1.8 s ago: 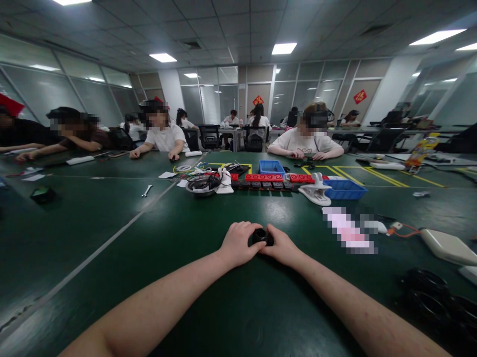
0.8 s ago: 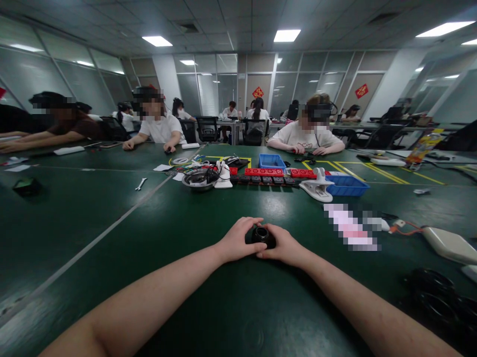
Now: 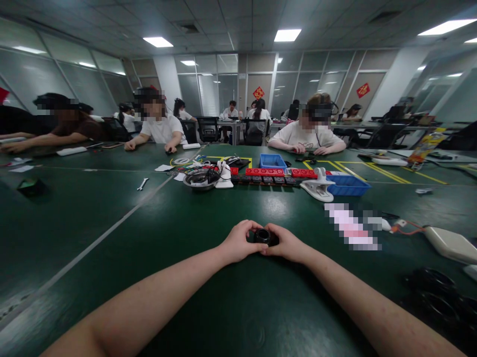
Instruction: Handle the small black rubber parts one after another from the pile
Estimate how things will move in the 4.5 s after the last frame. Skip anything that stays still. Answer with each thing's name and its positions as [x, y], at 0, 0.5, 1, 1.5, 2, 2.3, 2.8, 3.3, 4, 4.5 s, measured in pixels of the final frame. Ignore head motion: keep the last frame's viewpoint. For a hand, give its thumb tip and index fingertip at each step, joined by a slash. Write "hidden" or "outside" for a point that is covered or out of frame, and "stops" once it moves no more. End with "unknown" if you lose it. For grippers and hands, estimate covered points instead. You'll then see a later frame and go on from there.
left hand: [266, 248]/[262, 232] [266, 245]/[259, 231] [267, 249]/[266, 225] [265, 247]/[266, 229] [265, 241]/[260, 226] [265, 242]/[262, 226] [265, 245]/[268, 228] [266, 246]/[266, 229] [265, 242]/[258, 230] [265, 249]/[258, 220]
right hand: [262, 253]/[264, 238] [259, 252]/[258, 232] [263, 251]/[258, 235] [263, 251]/[258, 236] [259, 242]/[266, 236] [260, 250]/[259, 223] [266, 250]/[258, 237] [265, 251]/[261, 237] [260, 244]/[269, 237] [263, 246]/[264, 223]

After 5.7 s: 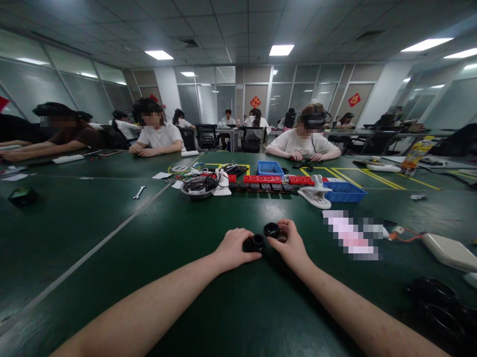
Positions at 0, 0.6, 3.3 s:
black threaded flanged part: [254, 243] [250, 239] outside
small black ring nut: [272, 231] [272, 242] [279, 248]
left hand: [261, 256]/[255, 242] [259, 249]/[253, 235] [136, 297]/[123, 261]
right hand: [270, 237]/[275, 223] [276, 235]/[277, 220] [293, 227]/[287, 241]

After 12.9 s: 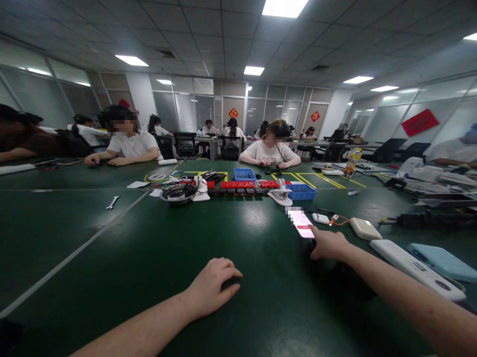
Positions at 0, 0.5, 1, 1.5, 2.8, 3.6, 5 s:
black round fitting with ring: [316, 248] [240, 254] [229, 250] [232, 244] [227, 242] stops
left hand: [238, 286]/[244, 278] [230, 267]/[235, 254] [224, 257]/[223, 237] [228, 263]/[233, 231] [235, 252]/[229, 239] [230, 262]/[235, 241] [230, 259]/[233, 242]
right hand: [314, 256]/[308, 229] [242, 263]/[245, 241] [230, 267]/[232, 248] [233, 270]/[228, 244] [231, 254]/[238, 249] [235, 264]/[231, 252] [234, 265]/[231, 252]

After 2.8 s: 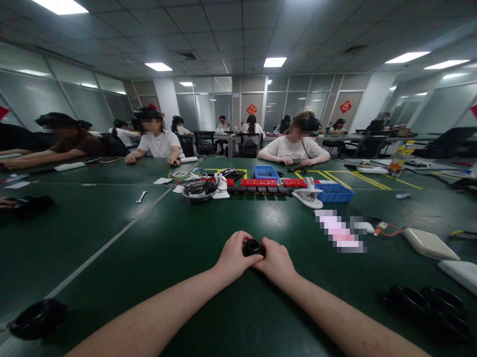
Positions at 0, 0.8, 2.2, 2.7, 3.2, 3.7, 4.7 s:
left hand: [259, 258]/[252, 243] [255, 270]/[259, 245] [254, 266]/[257, 247] [256, 252]/[253, 236] [257, 258]/[259, 241] [257, 259]/[258, 241] [255, 251]/[251, 239]
right hand: [254, 259]/[261, 254] [260, 272]/[255, 257] [258, 272]/[254, 257] [253, 253]/[260, 247] [261, 264]/[250, 243] [260, 263]/[254, 251] [250, 258]/[256, 242]

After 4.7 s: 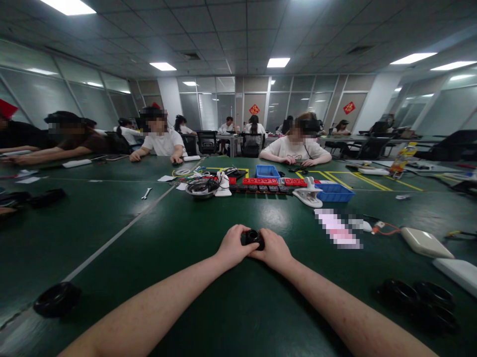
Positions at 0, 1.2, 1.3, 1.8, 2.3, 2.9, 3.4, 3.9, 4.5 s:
left hand: [256, 245]/[251, 234] [257, 253]/[257, 239] [257, 252]/[256, 238] [257, 248]/[254, 236] [256, 256]/[257, 241] [259, 257]/[258, 242] [258, 248]/[253, 237] [256, 253]/[256, 238] [257, 253]/[259, 238]
right hand: [250, 251]/[256, 238] [255, 259]/[257, 247] [255, 257]/[258, 247] [252, 253]/[256, 239] [260, 261]/[254, 249] [258, 262]/[257, 248] [254, 249]/[261, 243] [258, 260]/[252, 244] [258, 260]/[254, 247]

